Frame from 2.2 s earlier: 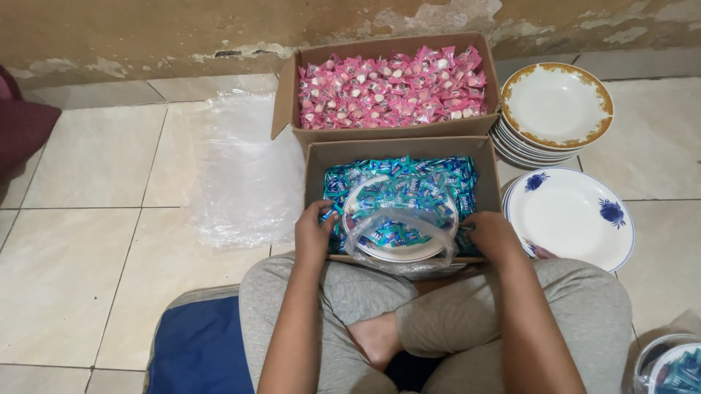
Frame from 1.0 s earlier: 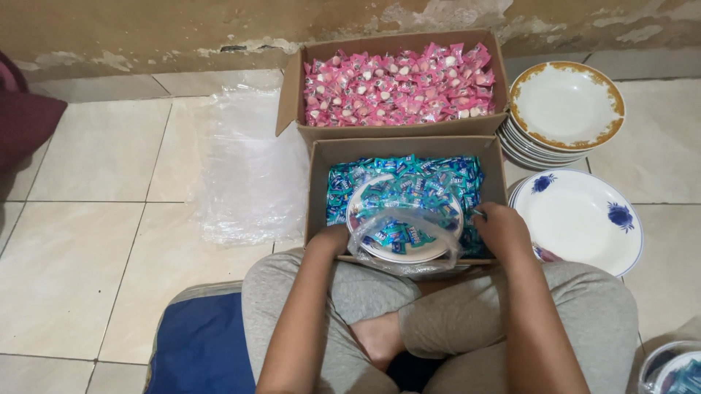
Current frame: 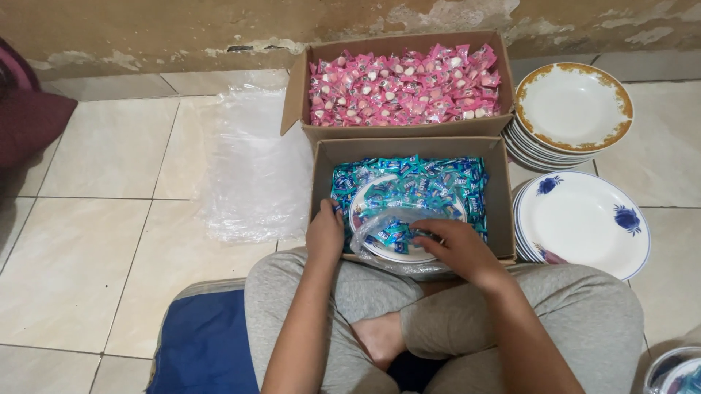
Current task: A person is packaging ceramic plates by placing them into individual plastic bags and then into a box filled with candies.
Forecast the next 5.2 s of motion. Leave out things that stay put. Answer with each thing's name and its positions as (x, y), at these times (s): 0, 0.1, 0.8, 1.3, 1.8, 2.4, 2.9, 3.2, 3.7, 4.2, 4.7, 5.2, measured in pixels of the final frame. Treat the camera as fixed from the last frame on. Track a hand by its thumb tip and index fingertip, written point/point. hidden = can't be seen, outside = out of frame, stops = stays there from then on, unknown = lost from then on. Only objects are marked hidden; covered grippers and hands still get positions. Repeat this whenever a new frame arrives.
handful of blue wrapped candies: (335, 207) (334, 208) (336, 210) (333, 210) (409, 242) hidden hidden hidden hidden hidden hidden hidden
handful of blue wrapped candies: hidden hidden hidden (480, 221) (483, 213) (482, 215) (482, 210) (454, 217) hidden hidden hidden hidden
handful of blue wrapped candies: hidden hidden hidden hidden hidden hidden hidden (333, 209) (333, 209) (331, 210) (328, 206) (397, 235)
left hand: (338, 213)/(335, 209) (337, 213)/(334, 208) (340, 216)/(336, 211) (337, 212)/(334, 205) (412, 254)/(419, 242) (358, 204)/(353, 182) (346, 216)/(344, 186) (336, 213)/(337, 191) (341, 204)/(343, 203) (333, 213)/(341, 202) (358, 222)/(361, 204) (411, 255)/(415, 225)
right hand: (419, 237)/(411, 221) (422, 234)/(414, 221) (469, 239)/(465, 240) (476, 230)/(477, 221) (479, 220)/(480, 215) (479, 219)/(479, 214) (476, 219)/(475, 209) (445, 225)/(444, 212) (447, 208)/(443, 205) (458, 246)/(456, 239) (475, 224)/(471, 222) (477, 222)/(474, 217)

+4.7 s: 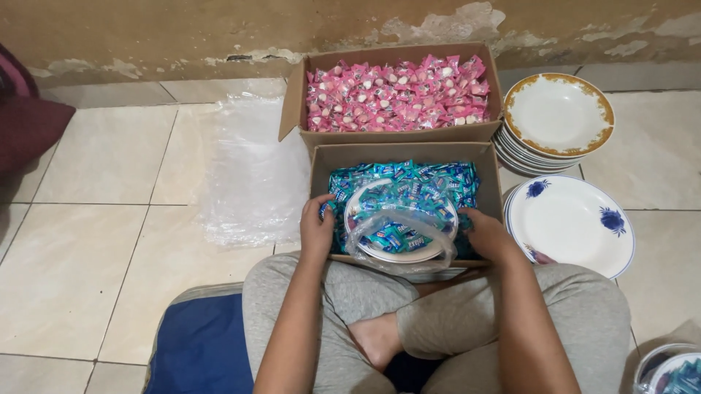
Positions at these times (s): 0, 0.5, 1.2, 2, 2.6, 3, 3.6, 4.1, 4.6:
handful of blue wrapped candies: (325, 209) (393, 236) hidden hidden hidden hidden hidden hidden hidden
handful of blue wrapped candies: hidden (470, 215) (472, 218) (454, 218) hidden hidden hidden hidden hidden
handful of blue wrapped candies: hidden hidden hidden hidden (328, 209) (329, 214) (324, 215) (404, 241) hidden
left hand: (355, 224)/(358, 208) (407, 255)/(410, 226) (346, 240)/(347, 231) (326, 206)/(330, 185) (327, 196)/(333, 195) (317, 196)/(330, 195) (317, 200)/(319, 193) (420, 248)/(425, 242) (344, 227)/(346, 219)
right hand: (468, 227)/(464, 225) (470, 224)/(466, 219) (472, 223)/(469, 219) (448, 227)/(439, 215) (452, 211)/(441, 206) (458, 242)/(454, 242) (479, 235)/(473, 226) (474, 237)/(468, 230) (476, 228)/(468, 221)

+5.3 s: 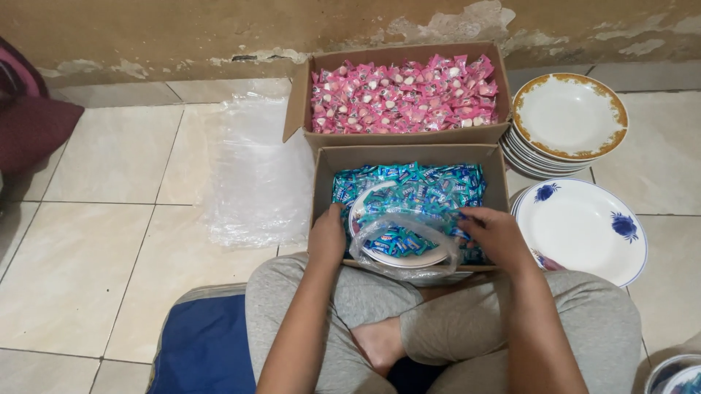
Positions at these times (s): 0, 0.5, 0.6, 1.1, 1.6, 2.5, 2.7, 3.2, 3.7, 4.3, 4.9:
handful of blue wrapped candies: (466, 220) (396, 242) hidden hidden hidden hidden hidden hidden hidden hidden hidden
handful of blue wrapped candies: hidden hidden hidden hidden hidden (471, 233) (471, 232) (473, 215) (426, 241) hidden hidden
left hand: (339, 220)/(344, 209) (343, 222)/(348, 211) (343, 222)/(348, 211) (344, 223)/(349, 212) (341, 217)/(342, 211) (383, 240)/(388, 230) (401, 248)/(407, 232) (333, 211)/(341, 205) (353, 223)/(364, 225) (361, 251)/(367, 243) (351, 288)/(349, 281)
right hand: (463, 226)/(459, 215) (385, 273)/(385, 257) (375, 283)/(382, 254) (385, 268)/(384, 227) (480, 228)/(479, 233) (478, 237)/(472, 233) (479, 236)/(473, 230) (475, 224)/(472, 213) (427, 250)/(416, 238) (448, 246)/(456, 225) (464, 300)/(466, 292)

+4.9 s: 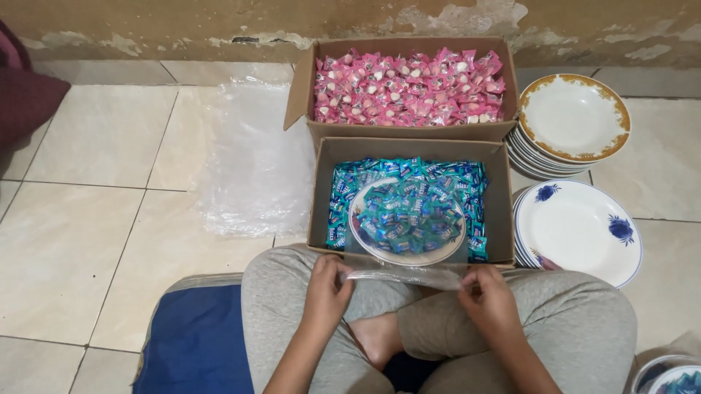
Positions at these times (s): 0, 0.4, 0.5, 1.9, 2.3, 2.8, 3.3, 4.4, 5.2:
clear plastic bag: (405, 233) (411, 236) (411, 237) (420, 252) (423, 257) (416, 254) (424, 256) (420, 261) (413, 264)
left hand: (351, 280)/(349, 272) (351, 293)/(354, 286) (351, 294)/(353, 285) (356, 320)/(365, 312) (356, 329)/(363, 332) (361, 331)/(369, 328) (357, 326)/(363, 316) (347, 321)/(357, 298) (332, 345)/(350, 327)
right hand: (462, 296)/(464, 288) (473, 290)/(473, 276) (473, 291)/(473, 282) (491, 305)/(490, 291) (501, 312)/(503, 306) (493, 309)/(495, 282) (506, 318)/(512, 311) (517, 336)/(511, 319) (545, 278)/(529, 270)

